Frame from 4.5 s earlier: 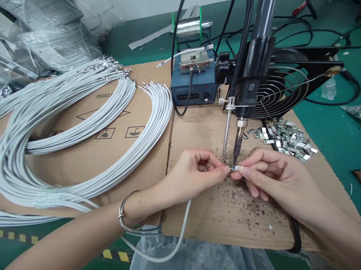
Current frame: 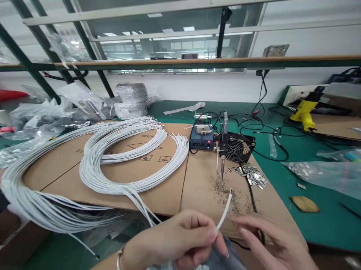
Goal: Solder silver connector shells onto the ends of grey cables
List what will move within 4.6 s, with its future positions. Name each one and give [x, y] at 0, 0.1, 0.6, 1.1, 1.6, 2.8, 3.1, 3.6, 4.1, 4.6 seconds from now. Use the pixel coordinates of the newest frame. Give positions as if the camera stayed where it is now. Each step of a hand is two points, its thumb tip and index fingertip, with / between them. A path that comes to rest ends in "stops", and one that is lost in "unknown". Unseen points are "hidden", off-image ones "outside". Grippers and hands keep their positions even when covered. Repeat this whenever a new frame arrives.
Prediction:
grey cable: [223, 218] [224, 232] [220, 236] [217, 227] [219, 221] [223, 229] [223, 227] [220, 219] [212, 218] [215, 215]
left hand: [220, 228]/[225, 258] [221, 247]/outside [225, 238]/[217, 247] [219, 229]/[214, 241] [221, 227]/[219, 236] [221, 232]/[225, 245] [221, 231]/[224, 239] [218, 224]/[216, 234] [214, 223]/[208, 234] [215, 221]/[212, 231]

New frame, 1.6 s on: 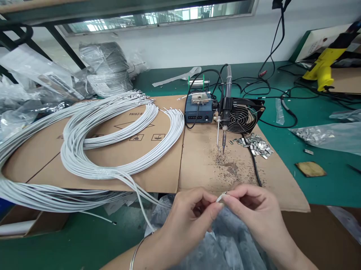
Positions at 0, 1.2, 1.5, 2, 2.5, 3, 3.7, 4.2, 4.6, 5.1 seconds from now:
grey cable: [219, 199] [224, 207] [224, 205] [220, 196] [211, 196] [215, 192] [217, 189] [213, 184] [215, 180] [214, 175]
left hand: [221, 205]/[219, 213] [222, 211]/[226, 222] [222, 209]/[224, 216] [218, 202]/[215, 211] [213, 202]/[207, 212] [214, 198]/[211, 208] [217, 193]/[214, 204] [214, 187]/[209, 197] [213, 184]/[212, 192] [220, 178]/[215, 186]
right hand: [222, 196]/[226, 204] [229, 203]/[222, 208] [227, 199]/[224, 206] [221, 194]/[228, 204] [244, 179]/[252, 189] [217, 188]/[223, 196] [217, 185]/[224, 193] [241, 168]/[245, 177] [217, 177]/[220, 182] [218, 171]/[223, 180]

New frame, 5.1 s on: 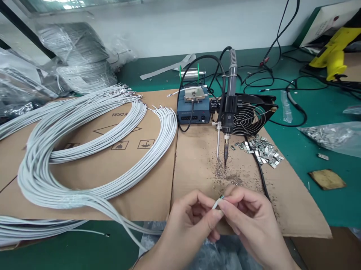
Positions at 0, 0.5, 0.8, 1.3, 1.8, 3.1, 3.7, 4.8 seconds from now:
grey cable: [216, 204] [219, 207] [220, 206] [214, 210] [218, 212] [190, 225] [187, 213] [194, 199]
left hand: [223, 209]/[217, 216] [227, 210]/[216, 215] [228, 210]/[216, 217] [218, 210]/[208, 217] [224, 214]/[214, 220] [204, 193]/[196, 202] [217, 175]/[217, 179] [222, 171]/[222, 175]
right hand: [222, 200]/[228, 214] [220, 205]/[224, 211] [220, 205]/[233, 220] [234, 203]/[245, 209] [219, 209]/[222, 213] [268, 159]/[262, 160] [264, 161]/[261, 163] [224, 167]/[226, 169]

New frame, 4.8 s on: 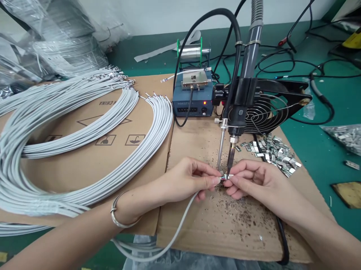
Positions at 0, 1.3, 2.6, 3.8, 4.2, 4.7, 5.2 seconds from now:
left hand: [224, 181]/[223, 185] [227, 179]/[222, 185] [225, 180]/[222, 187] [224, 181]/[222, 187] [227, 179]/[220, 189] [227, 178]/[217, 184] [232, 184]/[220, 184]

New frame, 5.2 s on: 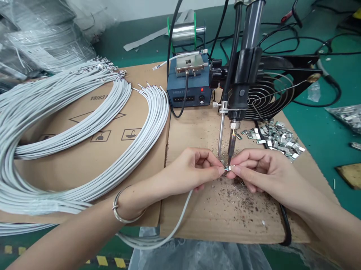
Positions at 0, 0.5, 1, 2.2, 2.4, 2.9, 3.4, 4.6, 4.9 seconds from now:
grey cable: [184, 210] [190, 213] [190, 240] [186, 235] [186, 228] [187, 214] [188, 213] [237, 221] [246, 231]
silver connector shell: [231, 168] [232, 173] [245, 193] [235, 187] [233, 180] [228, 169] [228, 167] [248, 208] [260, 218]
left hand: [233, 172]/[221, 173] [233, 176]/[223, 178] [242, 204]/[232, 201] [232, 188]/[225, 193] [229, 183]/[224, 187] [225, 171]/[219, 175] [227, 170]/[219, 174] [244, 231]/[240, 232] [258, 242]/[243, 238]
right hand: [228, 172]/[230, 170] [229, 181]/[231, 176] [228, 207]/[241, 201] [235, 186]/[236, 187] [232, 180]/[233, 181] [227, 168]/[230, 170] [228, 164]/[230, 167] [245, 217]/[246, 231] [260, 226]/[266, 249]

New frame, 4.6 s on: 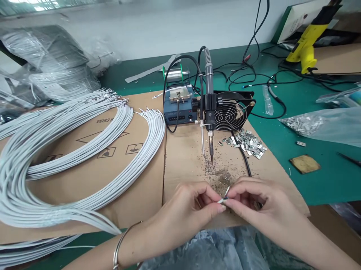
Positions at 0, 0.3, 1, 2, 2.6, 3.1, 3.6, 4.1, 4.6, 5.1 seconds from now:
grey cable: [221, 202] [225, 204] [191, 250] [222, 207] [196, 242] [194, 241] [185, 249] [189, 225] [188, 202] [188, 199]
silver connector shell: [227, 191] [233, 193] [231, 197] [230, 203] [228, 198] [225, 197] [224, 196] [218, 183] [213, 167] [213, 164]
left hand: [225, 206]/[224, 210] [232, 208]/[225, 211] [226, 210]/[221, 209] [227, 208]/[225, 210] [224, 201]/[225, 203] [228, 198]/[219, 202] [223, 194]/[217, 201] [215, 181]/[212, 187] [212, 168]/[208, 172] [213, 167]/[208, 171]
right hand: [226, 198]/[228, 209] [232, 197]/[238, 212] [231, 196]/[228, 185] [225, 207]/[231, 209] [225, 198]/[230, 204] [231, 201]/[223, 205] [228, 199]/[223, 201] [217, 183]/[219, 185] [210, 172]/[216, 168] [212, 167]/[216, 165]

